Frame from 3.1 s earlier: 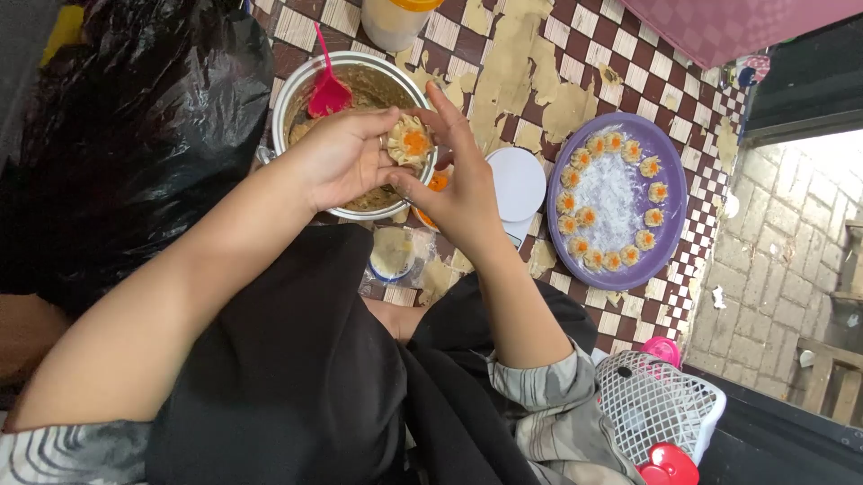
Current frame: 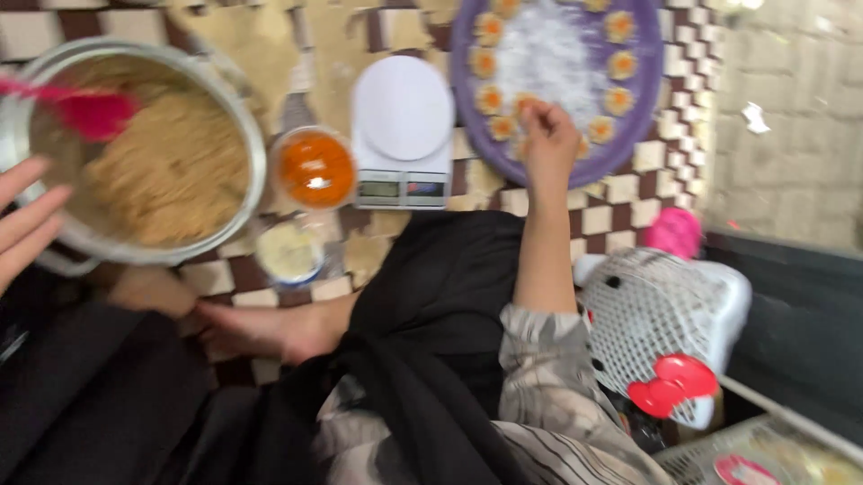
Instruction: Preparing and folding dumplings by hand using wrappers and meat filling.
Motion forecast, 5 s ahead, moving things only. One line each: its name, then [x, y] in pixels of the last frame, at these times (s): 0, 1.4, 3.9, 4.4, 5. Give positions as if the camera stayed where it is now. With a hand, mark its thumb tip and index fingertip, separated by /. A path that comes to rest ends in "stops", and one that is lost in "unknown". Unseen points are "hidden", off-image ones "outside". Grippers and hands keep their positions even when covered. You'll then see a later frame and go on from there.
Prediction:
dumpling with orange carrot topping: [550, 116] [534, 108] stops
round dumpling wrapper: [289, 251] [260, 269] [18, 288] outside outside
left hand: outside/[10, 146] outside outside/[62, 204] outside outside
right hand: [520, 120]/[521, 111] [274, 264]/[260, 251] [30, 266]/[25, 260] outside [194, 283]/[205, 231]

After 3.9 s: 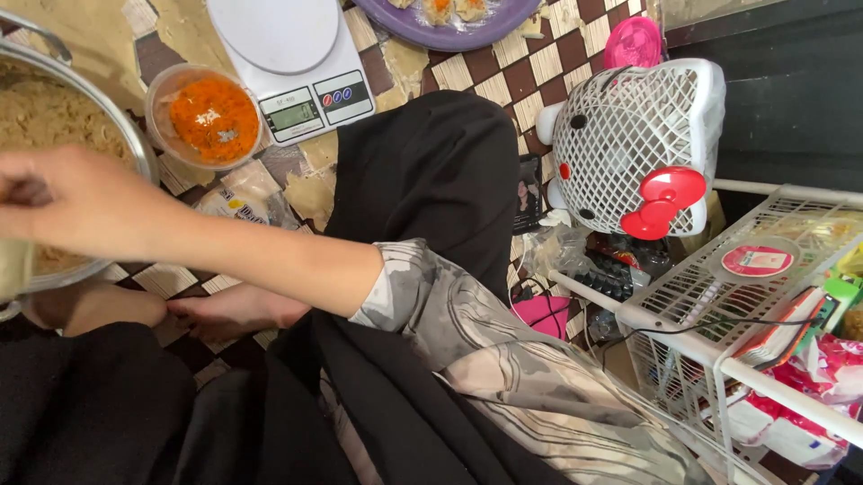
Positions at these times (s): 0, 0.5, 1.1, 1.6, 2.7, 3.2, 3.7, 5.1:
round dumpling wrapper: [11, 267] outside outside outside outside outside outside outside
metal fork: hidden hidden [161, 200] [113, 153] [99, 157] [95, 166] [130, 137] [52, 146]
left hand: outside/[13, 171] outside outside outside outside outside outside outside
right hand: outside outside [172, 228]/[166, 176] [80, 154]/[83, 147] [74, 142]/[86, 139] [71, 172]/[70, 169] [119, 107]/[118, 114] [82, 125]/[68, 114]

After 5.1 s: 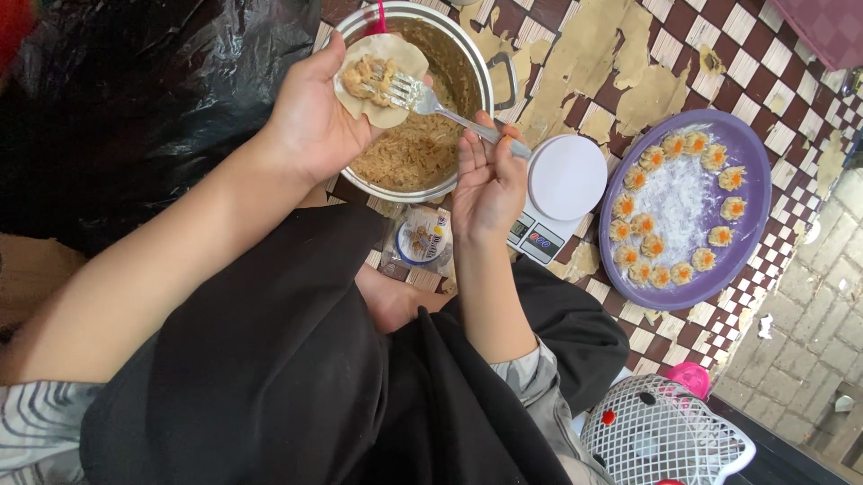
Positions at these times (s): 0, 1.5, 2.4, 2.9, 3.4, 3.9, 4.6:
round dumpling wrapper: [380, 79] [367, 81] [403, 147] [401, 183] [516, 200] [567, 196] [557, 188]
metal fork: [458, 119] [481, 110] [491, 167] [477, 123] stops
left hand: [336, 33]/[394, 39] [324, 38]/[371, 38] [400, 96]/[440, 114] [418, 129]/[449, 160] [420, 122]/[446, 147] [401, 107]/[432, 131] [381, 96]/[414, 116]
right hand: [510, 142]/[508, 130] [547, 130]/[553, 118] [510, 171]/[542, 150] [442, 180]/[433, 173] [553, 207]/[536, 191] [606, 195]/[585, 187] [590, 185]/[575, 189]

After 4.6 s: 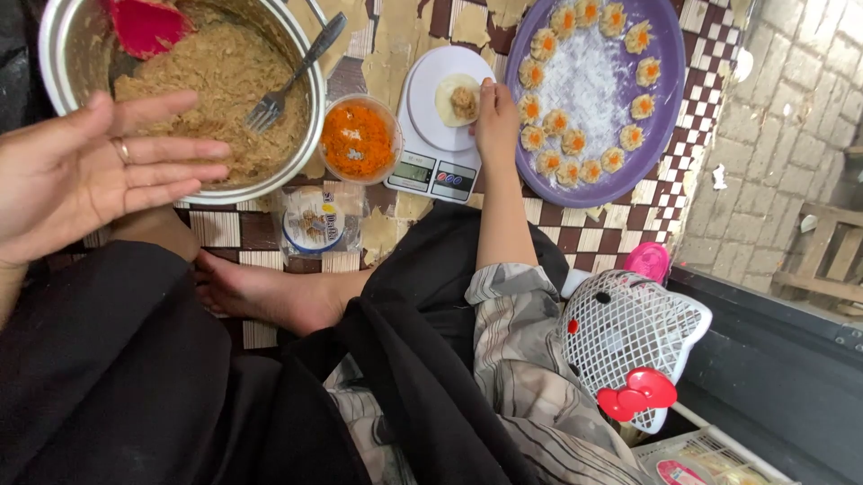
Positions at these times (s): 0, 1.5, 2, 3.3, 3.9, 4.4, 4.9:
metal fork: [297, 73] [297, 73] [255, 105] [530, 124] [550, 119] [554, 114] [316, 151]
left hand: [103, 98]/[196, 97] [32, 95]/[131, 76] [33, 94]/[128, 76] [46, 92]/[137, 72] [51, 91]/[141, 74] [51, 98]/[138, 78] outside/[34, 68]
right hand: [488, 84]/[478, 93] [325, 57]/[338, 24] [267, 83]/[266, 69] [567, 124]/[573, 120] [599, 134]/[605, 123] [607, 129]/[609, 121] [359, 146]/[366, 130]

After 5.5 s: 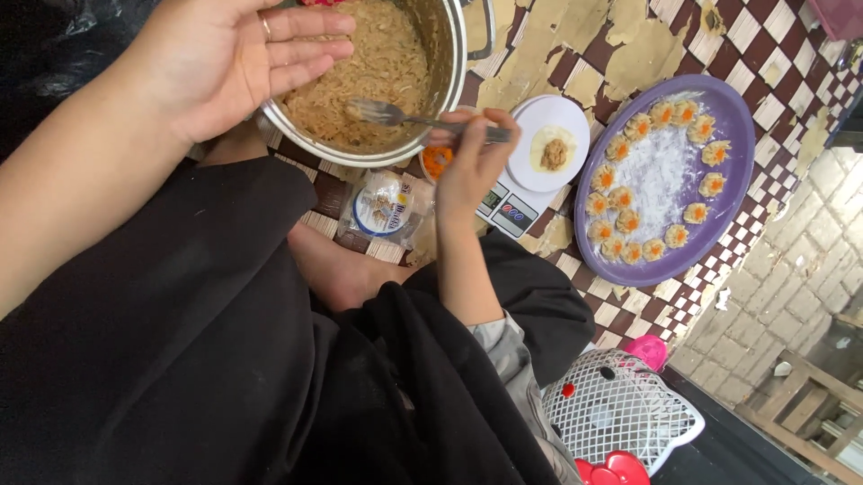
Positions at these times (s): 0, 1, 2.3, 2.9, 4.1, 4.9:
metal fork: [431, 123] [610, 200] [651, 217] [480, 180] [448, 168] [448, 168]
left hand: outside [299, 10]/[336, 16] outside/[333, 13] outside/[365, 15] [295, 14]/[332, 1] [295, 8]/outside
right hand: [479, 120]/[485, 110] [641, 215]/[646, 218] [693, 249]/[698, 244] [500, 194]/[505, 192] [578, 194]/[567, 199] [569, 199]/[562, 204]

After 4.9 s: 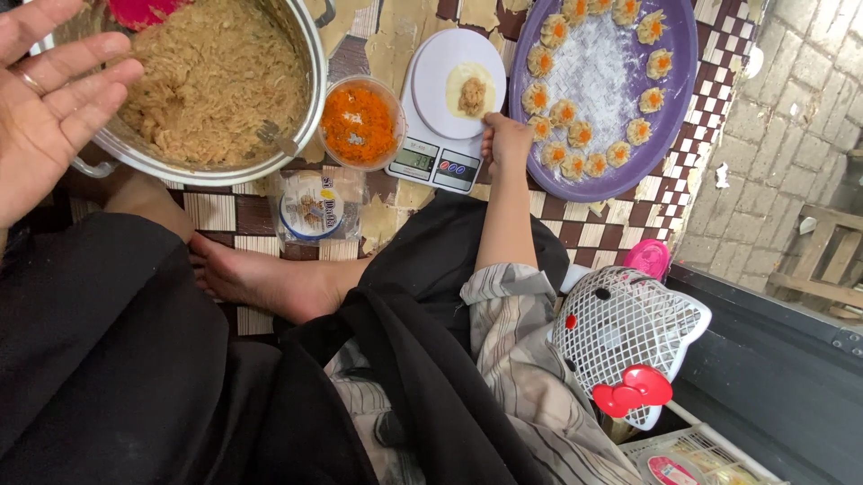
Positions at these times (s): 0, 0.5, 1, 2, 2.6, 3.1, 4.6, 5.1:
round dumpling wrapper: [469, 92] [473, 112] [487, 122] [658, 425] outside [530, 480] [489, 474] outside
left hand: [7, 36]/[69, 6] [6, 29]/outside outside unknown
right hand: [492, 114]/[487, 122] [498, 134]/[488, 133] [509, 137]/[497, 126] [703, 410]/[665, 353] outside/[614, 451] outside/[575, 437] outside/[626, 475] outside

